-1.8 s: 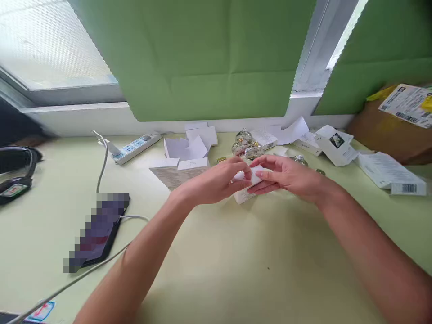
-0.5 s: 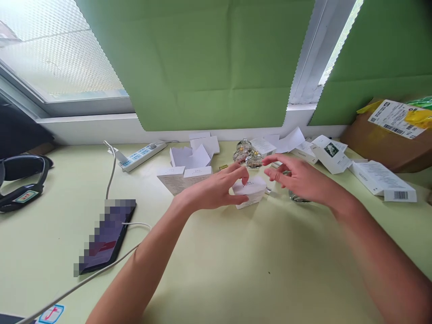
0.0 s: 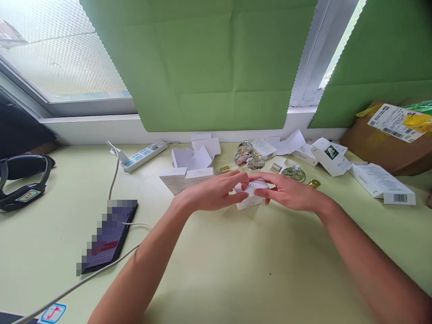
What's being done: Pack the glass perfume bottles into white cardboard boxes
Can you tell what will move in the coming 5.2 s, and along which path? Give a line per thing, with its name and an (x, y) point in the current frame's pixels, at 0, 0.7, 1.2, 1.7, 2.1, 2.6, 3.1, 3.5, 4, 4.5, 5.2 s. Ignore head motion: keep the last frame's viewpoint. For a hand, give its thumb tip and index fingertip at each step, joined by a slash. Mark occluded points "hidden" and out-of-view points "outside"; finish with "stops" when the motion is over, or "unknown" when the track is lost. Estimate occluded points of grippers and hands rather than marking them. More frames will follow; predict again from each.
small white printed box: (251, 194) (248, 193) (247, 192) (247, 190) (245, 191) (240, 200) (238, 199) (238, 199) (233, 201) (236, 199) (239, 201)
left hand: (247, 194)/(245, 192) (243, 190)/(245, 190) (247, 185)/(244, 188) (240, 192)/(249, 183) (235, 193)/(251, 183) (226, 204)/(249, 181) (221, 202)/(248, 182) (229, 203)/(246, 183) (222, 204)/(241, 187) (222, 202)/(243, 182) (235, 192)/(236, 179)
right hand: (253, 190)/(241, 179) (251, 186)/(241, 178) (250, 182)/(243, 176) (250, 180)/(243, 176) (247, 179)/(239, 173) (238, 190)/(234, 185) (238, 193)/(233, 183) (238, 199)/(233, 185) (234, 199)/(231, 185) (237, 198)/(233, 179) (243, 207)/(237, 180)

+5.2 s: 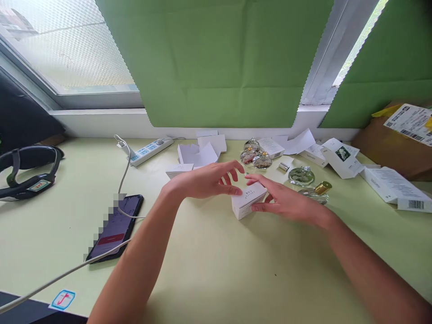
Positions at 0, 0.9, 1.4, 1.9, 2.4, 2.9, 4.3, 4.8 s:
small white printed box: (248, 200) (243, 189) (228, 180) (230, 180) (230, 180) (230, 180) (232, 146) (232, 150)
oval glass perfume bottle: (301, 176) (301, 176) (301, 176) (301, 176) (301, 176) (308, 175) (312, 173) (311, 173)
left hand: (243, 191)/(243, 177) (207, 175)/(212, 168) (202, 180)/(211, 170) (210, 178)/(214, 165) (280, 202)/(286, 190) (263, 179)/(272, 172) (228, 142)/(228, 137) (232, 141)/(232, 138)
right hand: (251, 206)/(244, 178) (247, 188)/(242, 178) (232, 186)/(228, 166) (360, 169)/(360, 164) (304, 184)/(301, 172) (307, 181)/(307, 170) (308, 180)/(307, 172) (308, 179)/(305, 169)

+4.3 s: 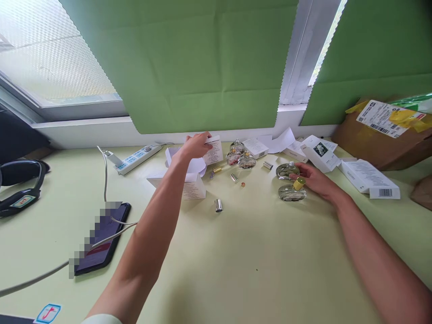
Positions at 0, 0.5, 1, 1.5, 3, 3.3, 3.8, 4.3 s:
oval glass perfume bottle: (288, 171) (288, 171) (289, 172) (288, 172) (295, 166) (297, 152) (244, 198) (246, 201)
left hand: (211, 146)/(212, 141) (215, 145)/(216, 142) (213, 146)/(213, 144) (215, 148)/(214, 144) (220, 175)/(220, 174) (223, 160)/(228, 165) (241, 174)/(249, 174) (243, 182)/(248, 179)
right hand: (289, 178)/(288, 170) (289, 177)/(287, 167) (289, 177)/(286, 167) (289, 177)/(286, 167) (297, 168)/(296, 161) (295, 160)/(294, 149) (246, 202)/(245, 193) (247, 210)/(247, 191)

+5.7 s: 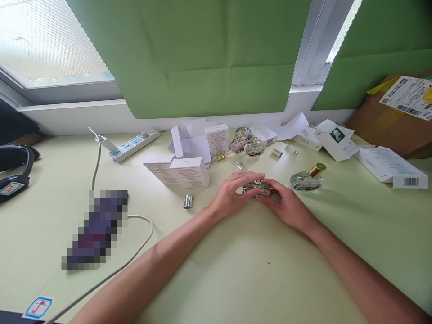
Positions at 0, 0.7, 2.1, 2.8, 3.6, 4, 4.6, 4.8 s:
small silver sprayer collar: (240, 165) (240, 165) (238, 172) (237, 168) (259, 174) (260, 179) stops
left hand: (262, 193)/(267, 177) (261, 194)/(267, 178) (228, 181)/(243, 170) (238, 171)/(242, 164) (259, 180)/(267, 166) (260, 189)/(268, 173) (262, 194)/(267, 172) (261, 193)/(266, 172)

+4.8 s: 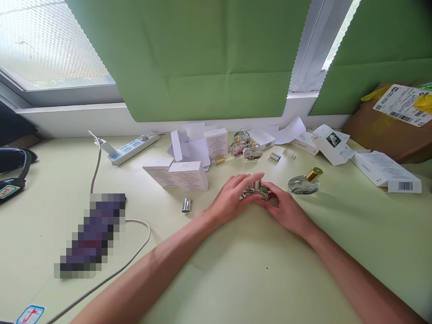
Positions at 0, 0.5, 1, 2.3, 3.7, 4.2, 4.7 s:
oval glass perfume bottle: (255, 192) (255, 192) (255, 191) (251, 186) (248, 179) (241, 174) (241, 173)
white box with dark flower picture: (333, 144) (333, 144) (333, 144) (333, 144) (363, 155) (345, 163) (345, 163)
white box with orange flower picture: (263, 139) (263, 139) (263, 139) (263, 139) (263, 139) (263, 139) (271, 147)
left hand: (260, 196)/(265, 175) (259, 196)/(265, 177) (259, 196)/(265, 177) (256, 193)/(253, 166) (249, 185)/(247, 166) (241, 179)/(238, 162) (241, 179)/(238, 162)
right hand: (258, 197)/(254, 184) (258, 197)/(254, 184) (257, 198)/(254, 185) (354, 167)/(353, 147) (346, 161)/(363, 153) (272, 135)/(274, 131) unknown

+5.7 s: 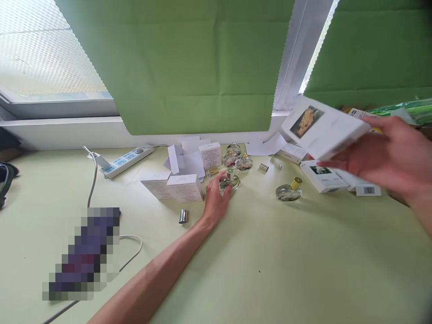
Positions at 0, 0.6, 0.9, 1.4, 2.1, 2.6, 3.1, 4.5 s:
white box with red flower picture: (292, 153) (292, 153) (295, 149) (301, 139) (319, 124) (278, 148) stops
right hand: (350, 124)/(322, 125) (287, 152)/(287, 147) unknown

